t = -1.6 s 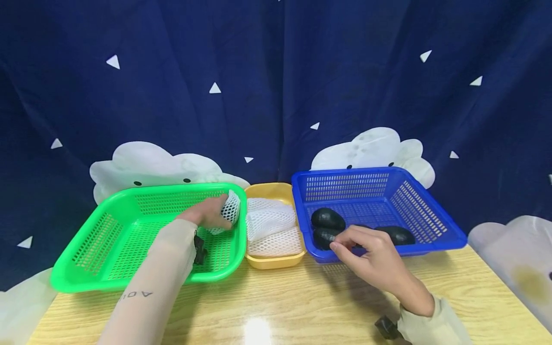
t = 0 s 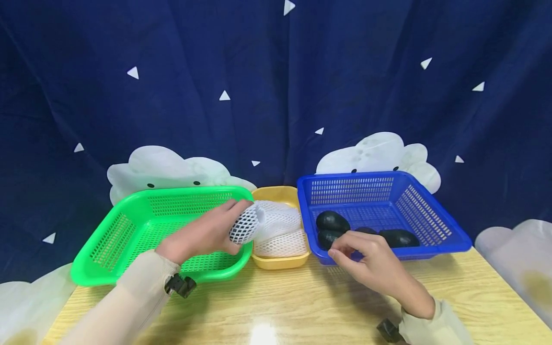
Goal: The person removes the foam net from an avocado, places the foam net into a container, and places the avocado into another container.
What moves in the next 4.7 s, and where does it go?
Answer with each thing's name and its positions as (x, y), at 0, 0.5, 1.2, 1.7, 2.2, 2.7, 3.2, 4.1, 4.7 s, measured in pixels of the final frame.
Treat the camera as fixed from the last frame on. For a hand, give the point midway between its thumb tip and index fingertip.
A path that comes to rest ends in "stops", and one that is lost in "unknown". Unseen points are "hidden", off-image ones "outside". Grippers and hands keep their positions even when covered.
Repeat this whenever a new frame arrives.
dark green avocado: (241, 227) (253, 255) (270, 295) (276, 310) (279, 308) stops
white foam net sleeve: (246, 225) (257, 253) (275, 293) (281, 308) (284, 307) (285, 306) (283, 306) (280, 306) (283, 310)
left hand: (249, 227) (257, 252) (277, 293) (282, 309) (285, 306) (287, 305) (285, 304) (287, 305) (282, 303)
right hand: (334, 256) (328, 260) (322, 270) (311, 286) unknown

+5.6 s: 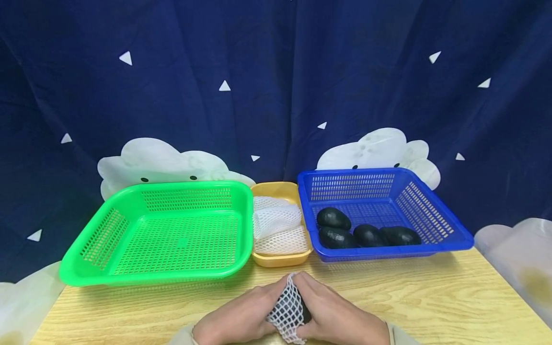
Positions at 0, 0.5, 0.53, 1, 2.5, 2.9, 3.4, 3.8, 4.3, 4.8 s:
dark green avocado: (291, 310) (293, 314) (293, 314) (295, 314) (302, 311) (304, 310) (306, 308) (312, 301) (319, 293) (331, 280)
white foam net sleeve: (286, 310) (286, 312) (286, 312) (287, 312) (286, 308) (286, 307) (284, 302) (282, 295) (281, 283) (283, 267)
left hand: (303, 304) (296, 305) (295, 305) (296, 305) (298, 298) (297, 295) (288, 290) (283, 286) (278, 276) (272, 266)
right hand: (292, 311) (297, 317) (296, 316) (295, 318) (302, 316) (303, 315) (303, 311) (304, 303) (313, 293) (324, 282)

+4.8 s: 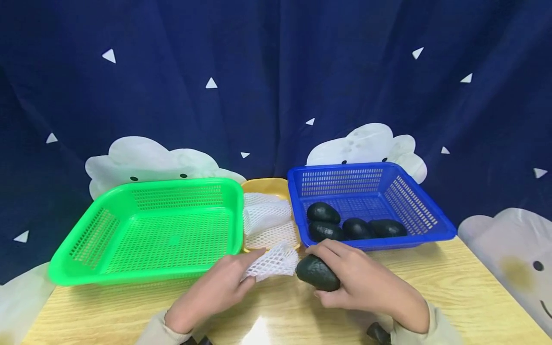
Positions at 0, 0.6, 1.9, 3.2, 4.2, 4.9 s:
dark green avocado: (318, 273) (324, 270) (326, 267) (330, 264) (343, 246) (349, 217)
white foam net sleeve: (273, 262) (280, 236) (282, 239) (281, 234) (277, 236) (272, 235)
left hand: (262, 261) (271, 235) (272, 241) (278, 237) (274, 243) (273, 275)
right hand: (312, 275) (318, 270) (321, 268) (324, 264) (337, 246) (345, 221)

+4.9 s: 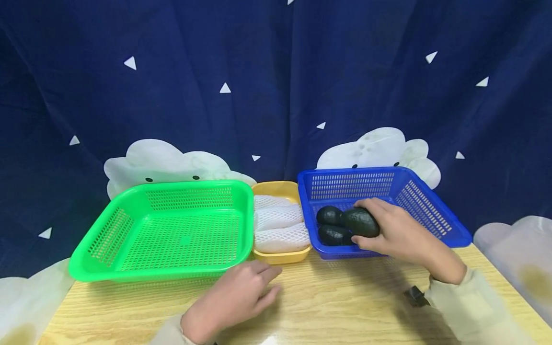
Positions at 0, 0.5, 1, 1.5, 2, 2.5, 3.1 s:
dark green avocado: (360, 221) (365, 210) (361, 194) (363, 185) (363, 184) (361, 192) (364, 205)
left hand: (283, 278) (280, 284) (280, 284) (280, 286) stops
right hand: (356, 225) (360, 214) (358, 203) (358, 192) (360, 191) (359, 198) (362, 204)

